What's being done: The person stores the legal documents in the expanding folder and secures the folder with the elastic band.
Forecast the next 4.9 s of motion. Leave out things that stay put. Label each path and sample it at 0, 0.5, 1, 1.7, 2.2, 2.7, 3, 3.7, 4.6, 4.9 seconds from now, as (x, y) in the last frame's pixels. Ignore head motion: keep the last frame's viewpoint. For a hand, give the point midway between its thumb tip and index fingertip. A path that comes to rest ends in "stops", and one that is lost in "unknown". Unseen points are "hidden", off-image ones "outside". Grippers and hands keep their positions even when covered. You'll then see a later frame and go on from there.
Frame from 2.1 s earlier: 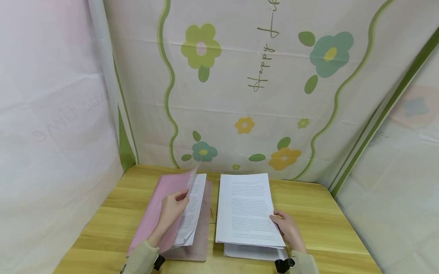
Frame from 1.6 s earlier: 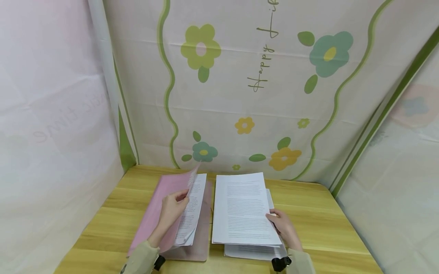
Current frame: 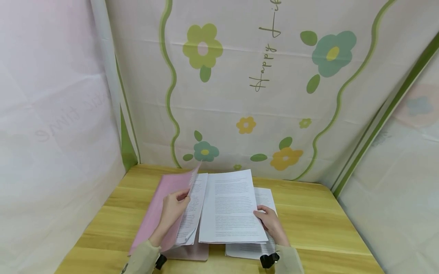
stack of printed documents: (230, 205) (230, 204) (230, 202) (225, 206) (224, 209) (219, 208) (218, 210) (216, 207) (213, 211) (213, 210)
right hand: (255, 213) (254, 211) (254, 209) (248, 209) (247, 214) (242, 213) (240, 213) (239, 212) (236, 214) (236, 214)

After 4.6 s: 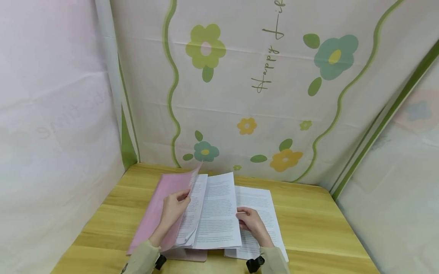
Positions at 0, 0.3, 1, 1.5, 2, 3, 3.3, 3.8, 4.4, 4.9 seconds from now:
stack of printed documents: (213, 211) (212, 210) (211, 209) (207, 209) (205, 209) (204, 209) (204, 209) (204, 211) stops
right hand: (235, 214) (235, 214) (235, 215) (230, 216) (225, 215) (218, 213) (213, 213) (210, 215) (206, 215) (204, 214)

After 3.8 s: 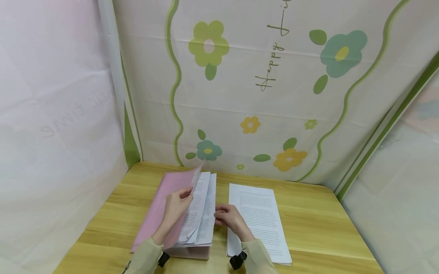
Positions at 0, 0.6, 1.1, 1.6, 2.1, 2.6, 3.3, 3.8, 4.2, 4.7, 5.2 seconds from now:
right hand: (212, 214) (209, 215) (206, 213) (204, 214) (203, 215) (214, 213) (236, 213) (251, 216) (262, 220) (271, 222) (276, 225)

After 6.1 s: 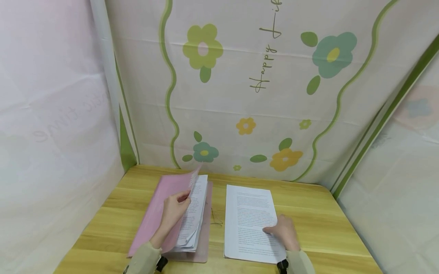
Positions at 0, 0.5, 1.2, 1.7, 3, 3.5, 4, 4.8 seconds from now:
stack of printed documents: (253, 221) (252, 222) (252, 222) (252, 221) (253, 213) (249, 210) (241, 210) (233, 211)
right hand: (271, 230) (270, 230) (269, 228) (275, 223) (277, 220) (273, 216) (264, 216) (255, 216)

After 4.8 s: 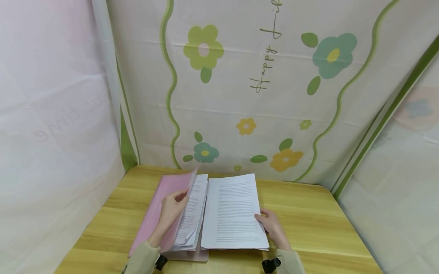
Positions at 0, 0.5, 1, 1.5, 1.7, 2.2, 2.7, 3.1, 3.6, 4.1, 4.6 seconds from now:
stack of printed documents: (233, 212) (234, 212) (231, 211) (225, 211) (222, 211) (219, 211) stops
right hand: (256, 216) (256, 218) (254, 215) (246, 214) (243, 215) stops

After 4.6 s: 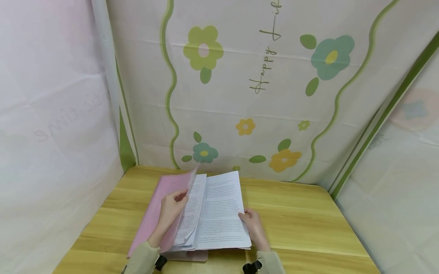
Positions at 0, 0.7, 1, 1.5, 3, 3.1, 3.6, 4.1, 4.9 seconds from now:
stack of printed documents: (217, 212) (212, 213) (211, 214) (211, 214) (205, 213) stops
right hand: (239, 215) (233, 216) (233, 217) (234, 218) (226, 214) (225, 214) (222, 212) (218, 212) (212, 213)

